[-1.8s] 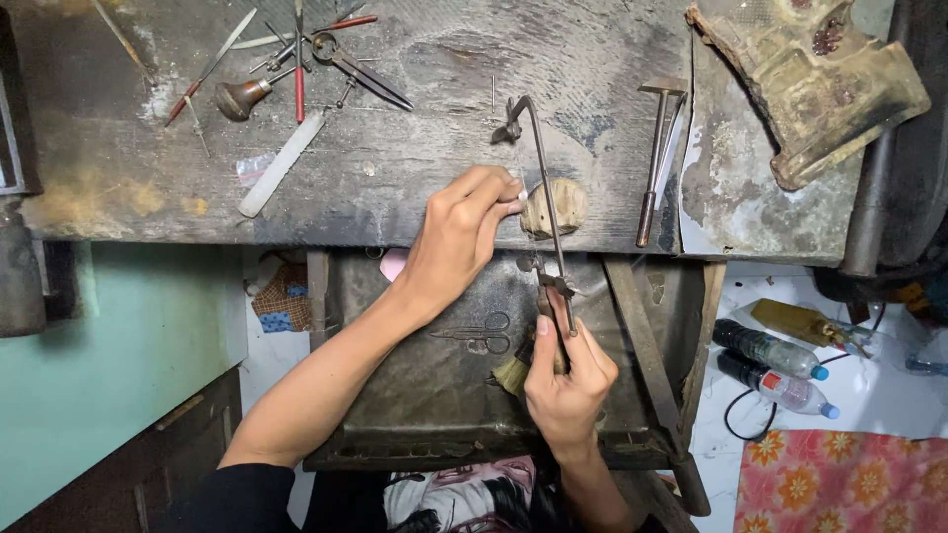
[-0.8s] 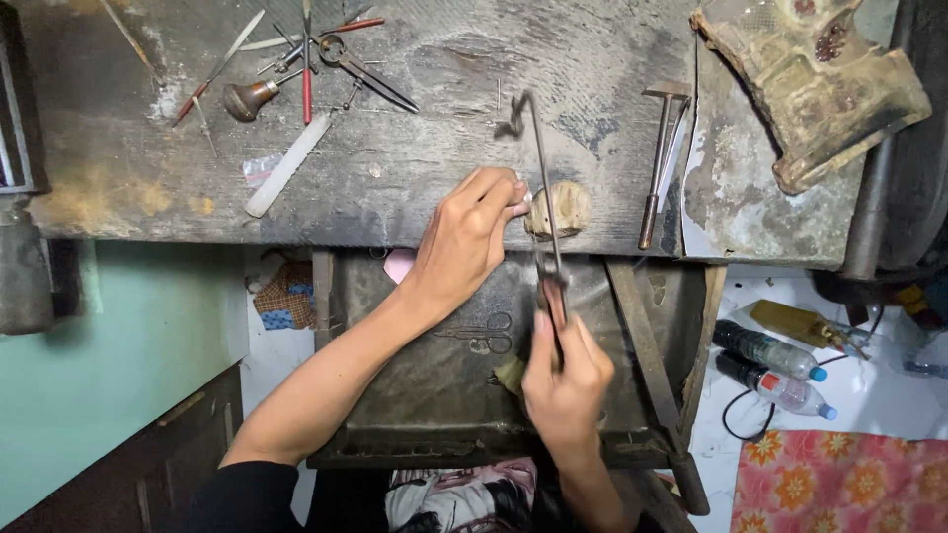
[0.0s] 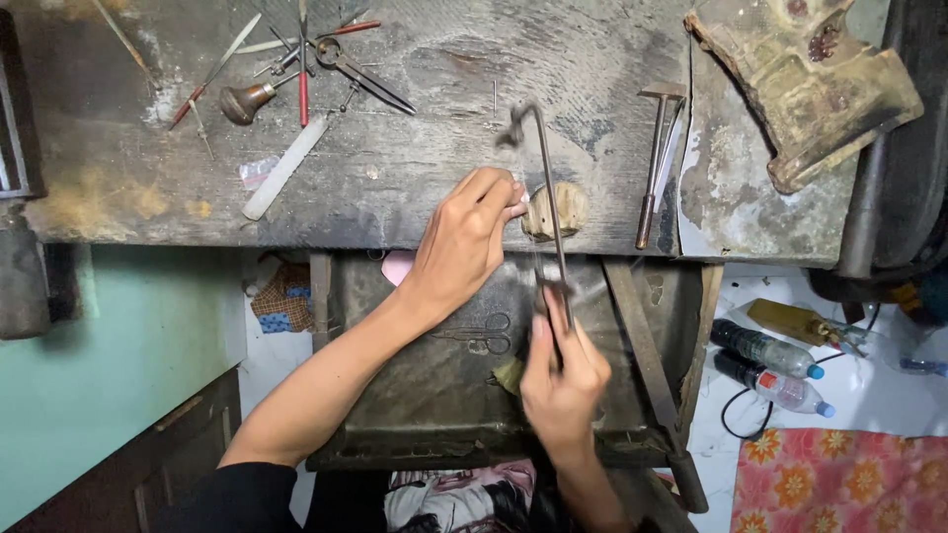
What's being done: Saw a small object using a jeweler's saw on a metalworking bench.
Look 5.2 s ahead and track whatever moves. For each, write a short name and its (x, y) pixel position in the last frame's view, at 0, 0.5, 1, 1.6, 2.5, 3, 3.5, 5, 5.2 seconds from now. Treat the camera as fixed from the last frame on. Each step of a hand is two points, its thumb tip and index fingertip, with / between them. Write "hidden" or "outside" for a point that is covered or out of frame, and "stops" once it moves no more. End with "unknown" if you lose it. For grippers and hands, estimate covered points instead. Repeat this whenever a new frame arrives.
jeweler's saw: (555, 237) (563, 240) (556, 233) (552, 254) (552, 209) (560, 255) (558, 236) (555, 244) (551, 244)
right hand: (538, 323)/(547, 292) (548, 333)/(555, 304) (544, 325)/(553, 296) (541, 339)/(548, 314) (533, 304)/(544, 273) (540, 343)/(549, 314) (544, 326)/(551, 297) (542, 328)/(549, 303) (537, 328)/(542, 301)

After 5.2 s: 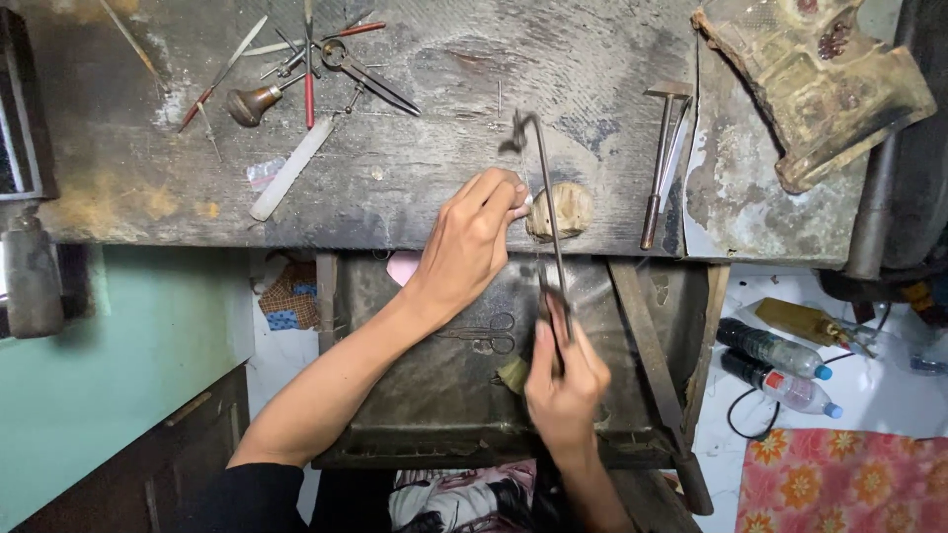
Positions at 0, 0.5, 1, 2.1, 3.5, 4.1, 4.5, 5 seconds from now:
jeweler's saw: (555, 244) (568, 255) (557, 240) (561, 238) (572, 255) (559, 234) (555, 236) (564, 255)
right hand: (541, 329)/(546, 301) (554, 342)/(562, 316) (546, 328)/(555, 300) (544, 323)/(551, 294) (553, 340)/(564, 310) (550, 324)/(556, 294) (547, 324)/(553, 297) (547, 339)/(555, 309)

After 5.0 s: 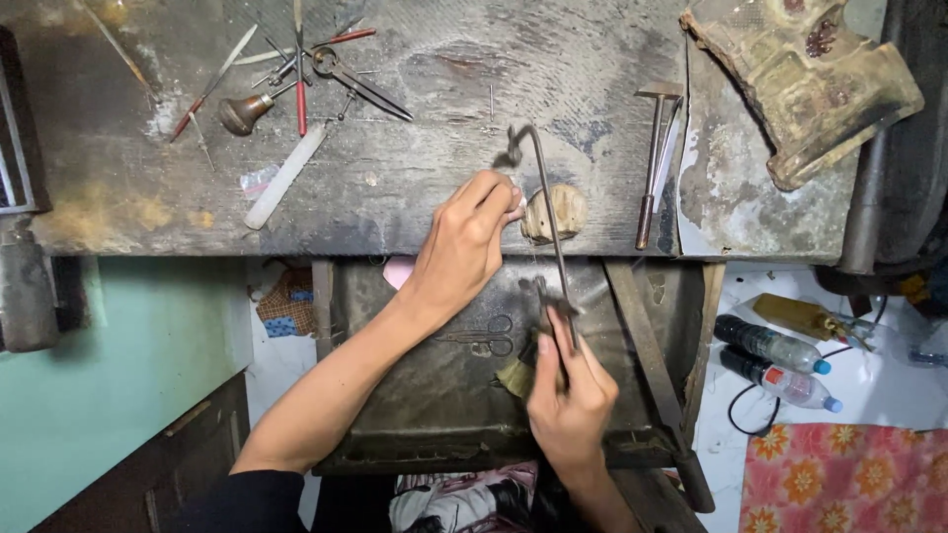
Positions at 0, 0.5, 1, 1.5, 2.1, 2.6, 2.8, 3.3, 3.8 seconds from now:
jeweler's saw: (558, 258) (547, 225) (557, 264) (554, 241) (547, 234) (548, 245) (547, 228) (553, 266) (543, 255)
right hand: (544, 342)/(551, 311) (533, 314)/(539, 285) (547, 348)/(552, 322) (546, 328)/(551, 301) (538, 316)/(542, 297) (541, 325)/(538, 302) (539, 310)/(541, 286) (540, 339)/(545, 316) (533, 328)/(535, 316)

